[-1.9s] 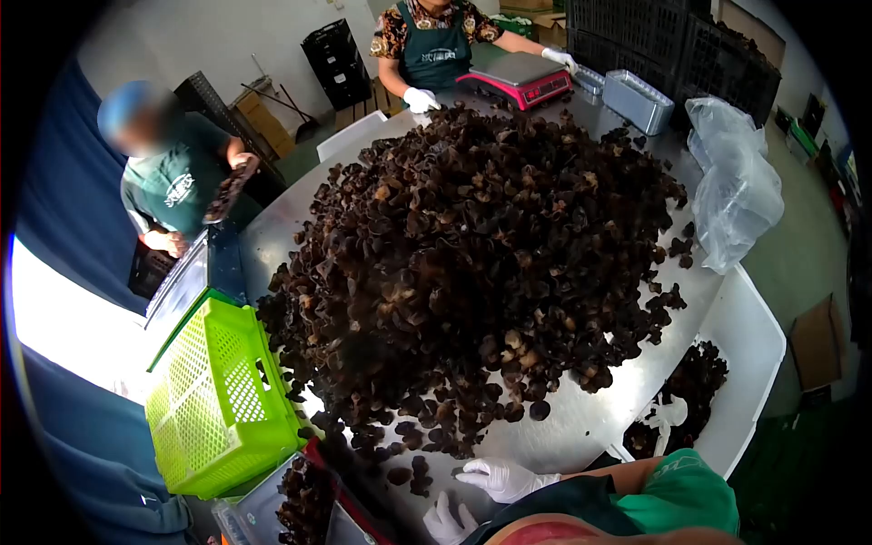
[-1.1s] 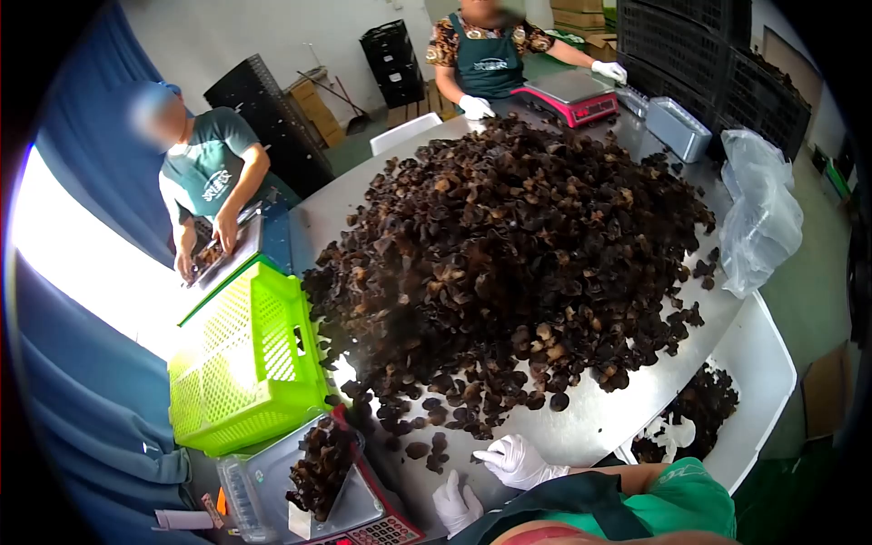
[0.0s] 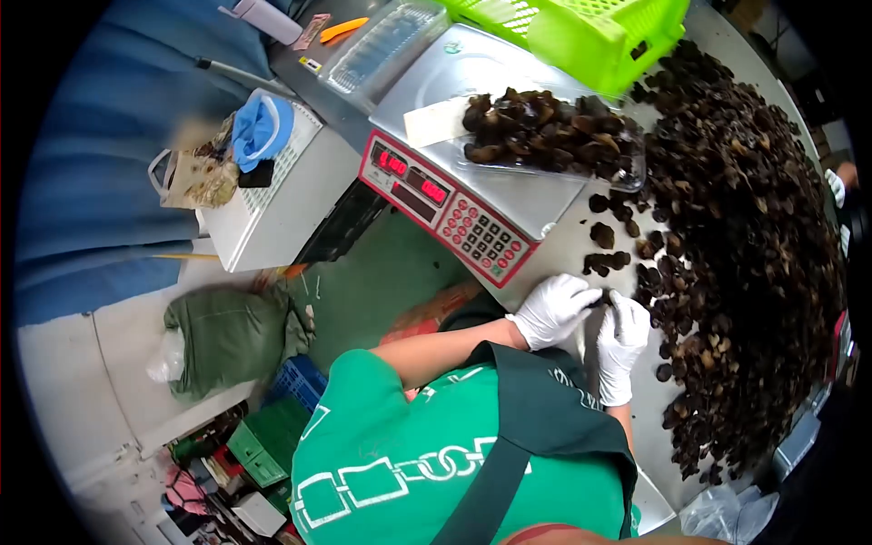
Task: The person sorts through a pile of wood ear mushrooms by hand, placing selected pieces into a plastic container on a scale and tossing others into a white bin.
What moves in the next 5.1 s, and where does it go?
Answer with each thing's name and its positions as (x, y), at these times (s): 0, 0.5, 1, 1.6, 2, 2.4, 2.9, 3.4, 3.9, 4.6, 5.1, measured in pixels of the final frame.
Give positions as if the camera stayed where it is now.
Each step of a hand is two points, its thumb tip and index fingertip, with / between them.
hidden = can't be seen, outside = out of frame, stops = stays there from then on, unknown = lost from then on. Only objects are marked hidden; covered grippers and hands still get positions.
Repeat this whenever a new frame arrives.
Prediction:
clear plastic tray filled with mushrooms: (552, 136) (552, 136) (552, 136) (552, 136) (547, 133) (560, 26) outside stops
empty clear plastic tray: hidden hidden hidden hidden hidden hidden (365, 52) (398, 35) (386, 31) (512, 103) (512, 103)
dark wood ear mushroom piece: (601, 297) (581, 309) (579, 309) (578, 301) stops
left hand: (586, 311)/(599, 292) (577, 314)/(594, 305) (577, 316)/(596, 302) (505, 236)/(510, 210) (455, 141)/(454, 133) (467, 16)/(472, 12) outside (399, 47)/(392, 49) (373, 28)/(366, 23) (569, 332)/(600, 314) (590, 332)/(605, 248)
right hand: (613, 310)/(613, 293) (608, 316)/(621, 298) (603, 316)/(626, 302) (657, 250)/(670, 229) (627, 166)/(631, 152) (639, 61)/(638, 65) (642, 35)/(636, 24) (642, 282)/(642, 260) (606, 331)/(605, 315) (599, 380)/(612, 368) (619, 393)/(663, 405)

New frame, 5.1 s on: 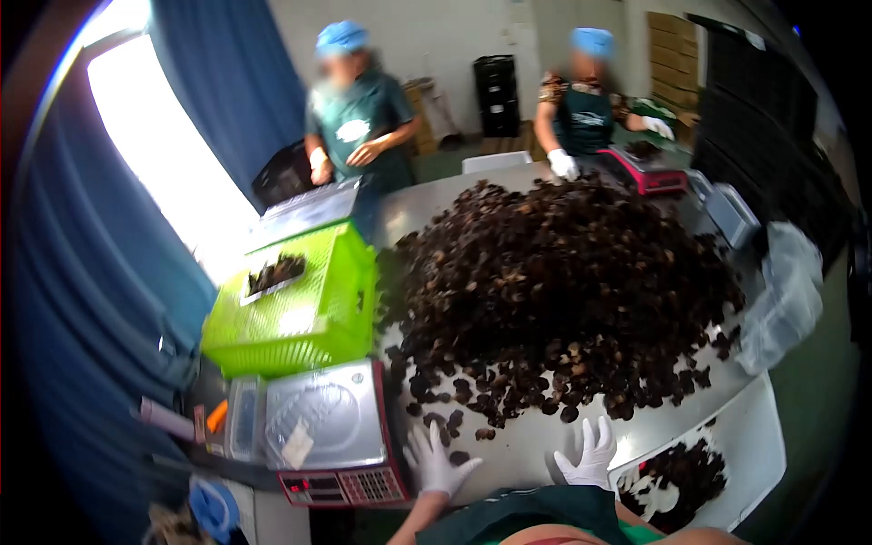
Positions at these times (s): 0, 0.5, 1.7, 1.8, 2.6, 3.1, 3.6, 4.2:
left hand: (484, 464)/(431, 424) (517, 413)/(506, 378) (526, 376)/(513, 347) (518, 388)/(509, 359) (469, 403)/(438, 376) (465, 404)/(440, 382) stops
right hand: (556, 459)/(588, 422) (513, 411)/(538, 381) (592, 389)/(610, 369) (592, 398)/(608, 378) (686, 376)/(703, 370) (609, 351)/(613, 335) (606, 349)/(612, 341) (610, 340)/(616, 336)

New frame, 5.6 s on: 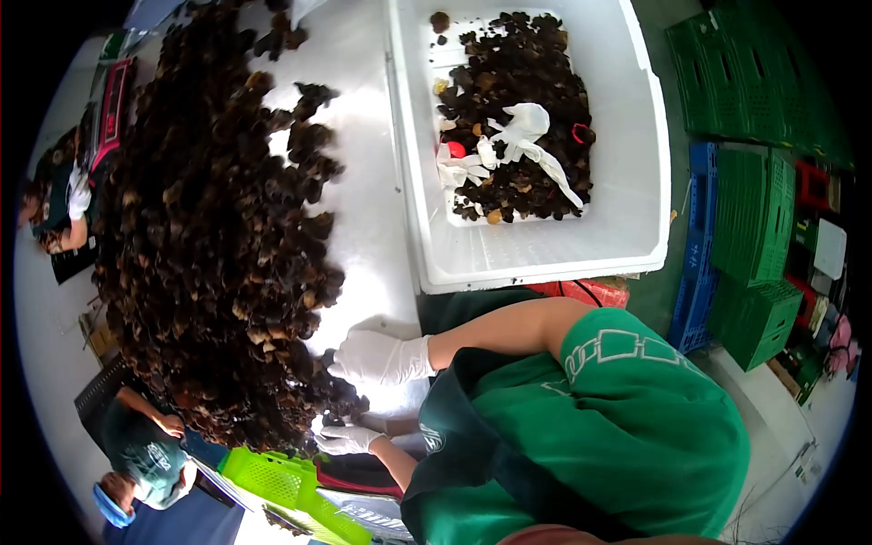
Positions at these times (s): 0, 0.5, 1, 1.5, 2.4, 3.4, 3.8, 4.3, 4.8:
left hand: (320, 428)/(314, 433) (320, 428)/(316, 438) (326, 426)/(318, 436) (317, 428)/(316, 436) (380, 406)/(347, 427) (382, 427)/(360, 443) stops
right hand: (343, 376)/(352, 373) (351, 381)/(350, 389) (356, 371)/(355, 380) (350, 385)/(350, 385) (350, 379)/(328, 371) (240, 515)/(208, 505) (312, 472)/(276, 462) (162, 472)/(128, 435) (364, 446)/(350, 447)

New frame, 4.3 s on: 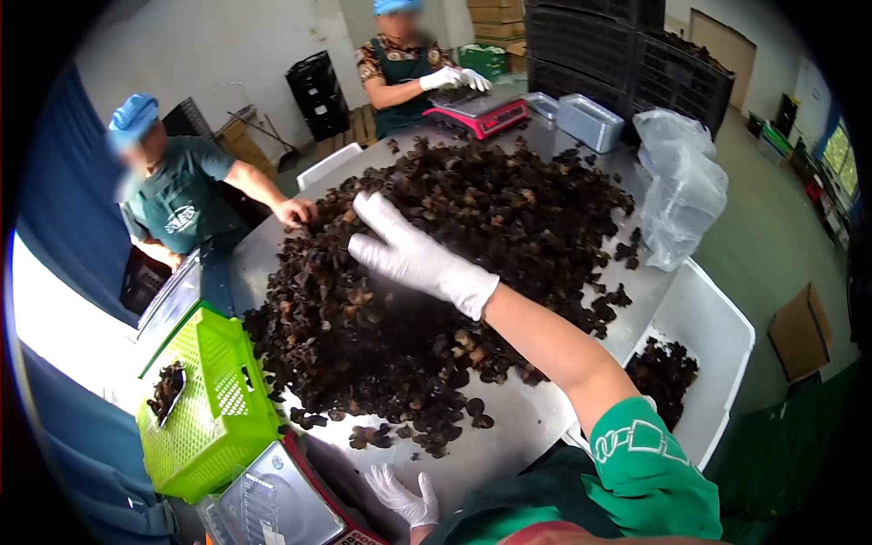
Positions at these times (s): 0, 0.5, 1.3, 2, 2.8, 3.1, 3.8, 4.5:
left hand: (424, 478)/(382, 467) (425, 477)/(386, 468) (427, 478)/(386, 467) (426, 478)/(384, 468) (422, 477)/(382, 469) (425, 477)/(384, 467) (456, 485)/(406, 466) (417, 459)/(415, 456)
right hand: (353, 247)/(362, 199) (446, 468)/(433, 458) (476, 465)/(464, 459) (470, 468)/(466, 459) (356, 443)/(305, 408) (405, 356)/(404, 303) (468, 471)/(454, 439) (476, 461)/(462, 445)

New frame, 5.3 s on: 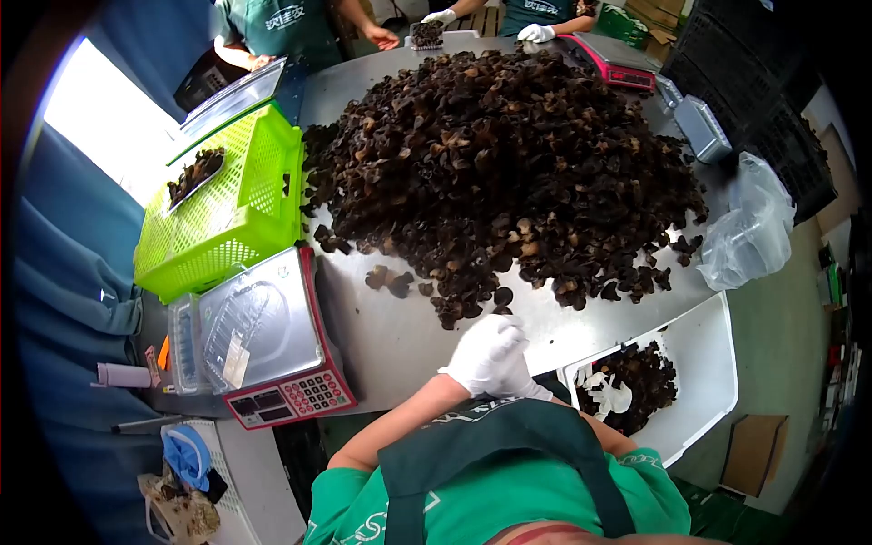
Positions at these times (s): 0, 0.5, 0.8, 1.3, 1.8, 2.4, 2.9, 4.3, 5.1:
left hand: (519, 348)/(524, 336) (371, 308)/(339, 294) (416, 339)/(400, 313) (428, 361)/(403, 326) (541, 373)/(551, 334) (481, 300)/(476, 259) (458, 332)/(448, 294) (460, 308)/(457, 300) (431, 316)/(428, 311)
right hand: (482, 367)/(477, 356) (438, 357)/(427, 328) (448, 307)/(438, 284) (509, 290)/(508, 265) (604, 322)/(612, 302) (506, 289)/(507, 264) (477, 319)/(472, 290) (492, 303)/(492, 299) (475, 298)/(481, 297)

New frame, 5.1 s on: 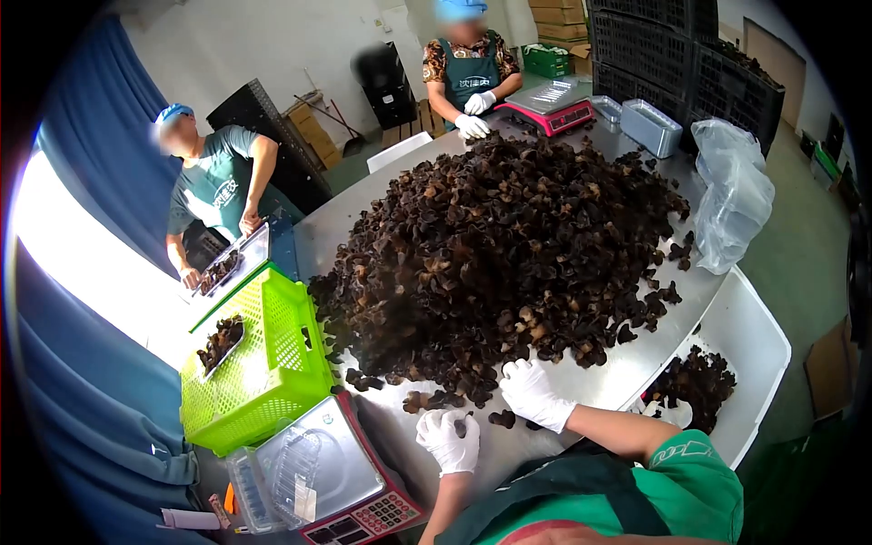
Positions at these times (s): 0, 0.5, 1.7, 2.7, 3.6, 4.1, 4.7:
left hand: (468, 421)/(464, 419) (568, 428)/(562, 406) (544, 449)/(541, 443) (491, 447)/(470, 425) (515, 421)/(504, 397) (488, 441)/(476, 427) (494, 437)/(464, 423)
right hand: (502, 393)/(508, 390) (643, 416)/(635, 398) outside (518, 402)/(515, 387) (628, 363)/(637, 365) (474, 436)/(459, 407) (374, 436)/(323, 406)

